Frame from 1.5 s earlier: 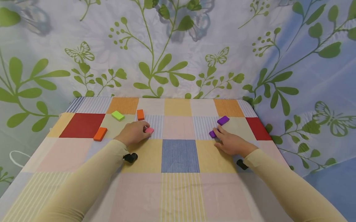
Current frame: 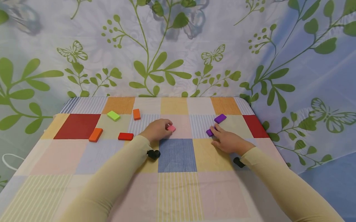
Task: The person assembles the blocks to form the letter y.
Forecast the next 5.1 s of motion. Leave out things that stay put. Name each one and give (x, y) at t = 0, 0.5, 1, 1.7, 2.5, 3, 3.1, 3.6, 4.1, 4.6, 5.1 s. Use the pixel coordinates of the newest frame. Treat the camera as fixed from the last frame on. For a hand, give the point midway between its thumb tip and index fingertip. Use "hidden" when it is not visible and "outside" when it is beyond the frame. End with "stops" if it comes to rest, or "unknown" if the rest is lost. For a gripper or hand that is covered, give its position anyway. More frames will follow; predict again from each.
purple block: (210, 131) (210, 131) (210, 131) (202, 125) (185, 122) (180, 123) (180, 123) (179, 124) stops
right hand: (214, 136) (213, 132) (213, 133) (204, 125) (186, 122) (182, 124) stops

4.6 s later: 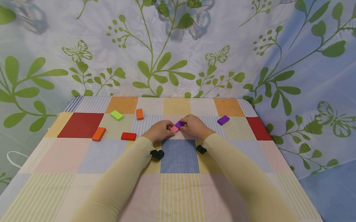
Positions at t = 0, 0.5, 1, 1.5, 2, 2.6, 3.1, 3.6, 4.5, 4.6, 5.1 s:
right hand: (183, 125) (183, 125) (184, 125) (186, 124) (195, 121) (213, 119) (223, 119) (227, 122) stops

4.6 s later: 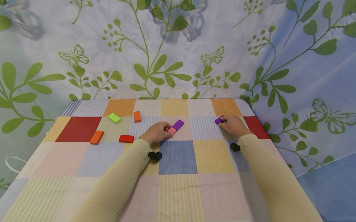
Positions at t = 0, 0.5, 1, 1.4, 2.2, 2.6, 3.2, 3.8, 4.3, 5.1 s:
purple block: (220, 120) (220, 120) (220, 120) (219, 120) (218, 120) (216, 119) (208, 118) (202, 116) (198, 116) (192, 116)
right hand: (224, 122) (224, 123) (224, 123) (224, 123) (222, 121) (220, 121) (212, 119) (205, 118) (201, 118) (196, 117)

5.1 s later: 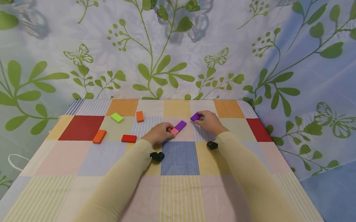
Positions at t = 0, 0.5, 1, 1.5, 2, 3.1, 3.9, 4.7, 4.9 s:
purple block: (195, 117) (193, 117) (192, 117) (190, 116) (189, 117) (188, 118) stops
right hand: (199, 118) (196, 117) (195, 117) (192, 118) (191, 119) (191, 118) (191, 117) (190, 119) (189, 121)

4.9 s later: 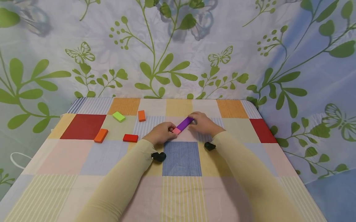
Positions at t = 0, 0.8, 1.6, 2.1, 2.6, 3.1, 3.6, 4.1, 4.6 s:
left hand: (179, 133) (179, 133) (179, 133) (179, 133) (179, 133) (170, 129) (147, 121) (141, 119) (143, 118)
right hand: (191, 121) (188, 130) (186, 137) stops

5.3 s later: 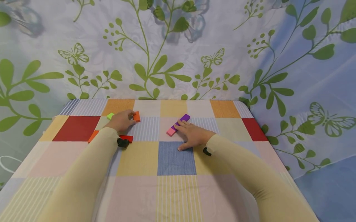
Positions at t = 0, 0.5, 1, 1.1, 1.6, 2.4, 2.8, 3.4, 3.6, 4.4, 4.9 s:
orange block: (136, 117) (137, 117) (137, 117) (136, 117) (137, 117) (143, 118) (146, 119) (150, 120) (150, 121) (155, 123) (158, 124)
left hand: (137, 118) (137, 119) (137, 118) (137, 118) (138, 119) (144, 120) (148, 121) (152, 121) (152, 121) (157, 124) (160, 125)

